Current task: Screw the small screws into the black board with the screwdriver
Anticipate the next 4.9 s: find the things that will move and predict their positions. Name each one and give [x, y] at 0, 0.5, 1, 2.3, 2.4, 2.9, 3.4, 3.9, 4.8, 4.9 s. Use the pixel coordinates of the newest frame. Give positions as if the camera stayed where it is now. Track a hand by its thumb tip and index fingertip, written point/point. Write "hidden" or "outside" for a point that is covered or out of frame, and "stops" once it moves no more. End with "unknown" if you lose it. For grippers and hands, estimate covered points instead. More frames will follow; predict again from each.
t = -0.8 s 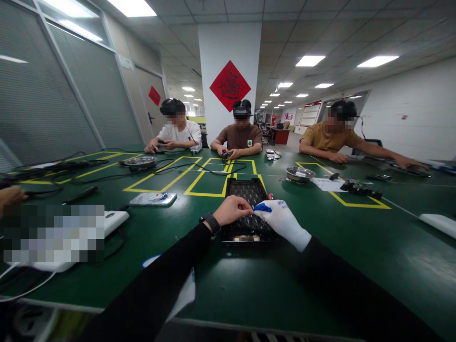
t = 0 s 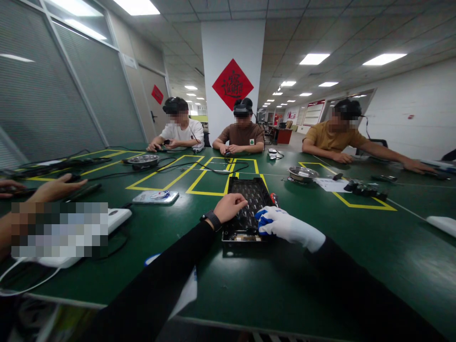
red and black screwdriver: [274, 199] [274, 199] [274, 199] [283, 186] [278, 188] [275, 189] [274, 189] [273, 188] [278, 191] [277, 191]
left hand: [247, 202]/[244, 206] [247, 202]/[245, 207] [247, 203]/[244, 207] [262, 209]/[246, 213] [264, 215]/[259, 212] [262, 224]/[262, 223] stops
right hand: [262, 227]/[261, 231] [262, 228]/[261, 231] [259, 231]/[263, 228] [287, 187]/[279, 183] [281, 189]/[274, 184] [277, 191]/[270, 191] [277, 191]/[269, 189] [278, 191]/[268, 189] [275, 192]/[274, 196] [275, 192]/[274, 197]

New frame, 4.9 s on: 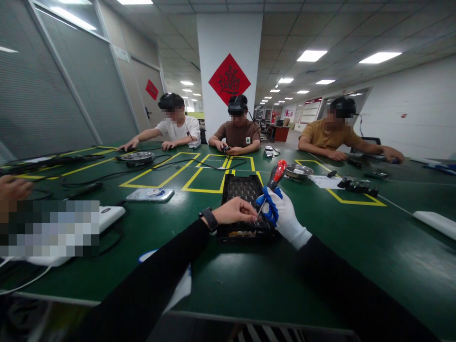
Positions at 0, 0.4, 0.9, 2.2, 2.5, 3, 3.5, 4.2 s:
right hand: [268, 189]/[268, 194] [270, 188]/[263, 185] stops

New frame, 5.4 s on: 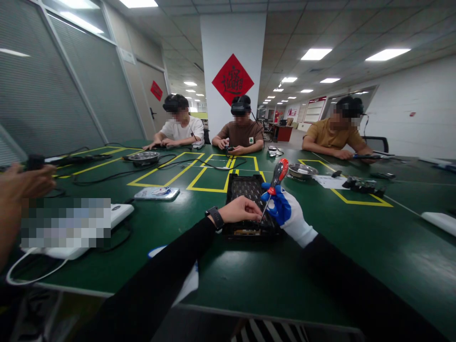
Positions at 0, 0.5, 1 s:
red and black screwdriver: [273, 188] [275, 190] [254, 185]
left hand: [260, 220]/[262, 218] [260, 221]/[262, 218] [241, 176]/[252, 175]
right hand: [274, 192]/[269, 188] [278, 186]/[268, 186] [255, 172]/[252, 183]

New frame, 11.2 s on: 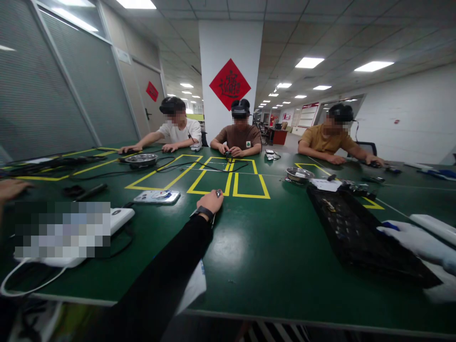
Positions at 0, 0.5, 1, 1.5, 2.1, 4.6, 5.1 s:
red and black screwdriver: [217, 194] [221, 195] [222, 196] [260, 204] [296, 211] [285, 191] [285, 190]
left hand: [223, 193]/[217, 197] [227, 196]/[222, 195] [228, 197]/[222, 196] [270, 198]/[268, 179] [241, 193]/[240, 196] [226, 189]/[226, 196] [226, 185]/[230, 193]

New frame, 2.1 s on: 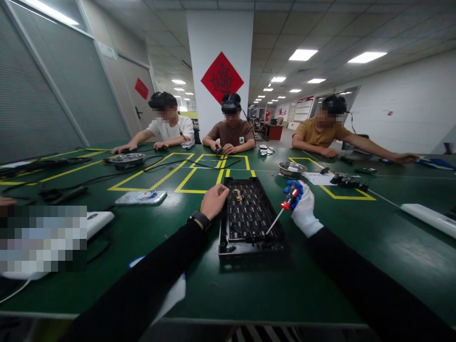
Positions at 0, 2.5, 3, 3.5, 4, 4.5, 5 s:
red and black screwdriver: [285, 206] [276, 186] [276, 185] [246, 181] [212, 177] [218, 185] [223, 188]
small yellowish circuit board: [237, 195] [237, 195] [237, 195] [237, 195] [237, 195] [238, 188] [237, 232]
left hand: [228, 190]/[228, 192] [214, 186]/[214, 193] [214, 181]/[219, 190] [217, 172]/[223, 180] [219, 172]/[222, 177] [228, 190]/[218, 193] [230, 197]/[221, 196]

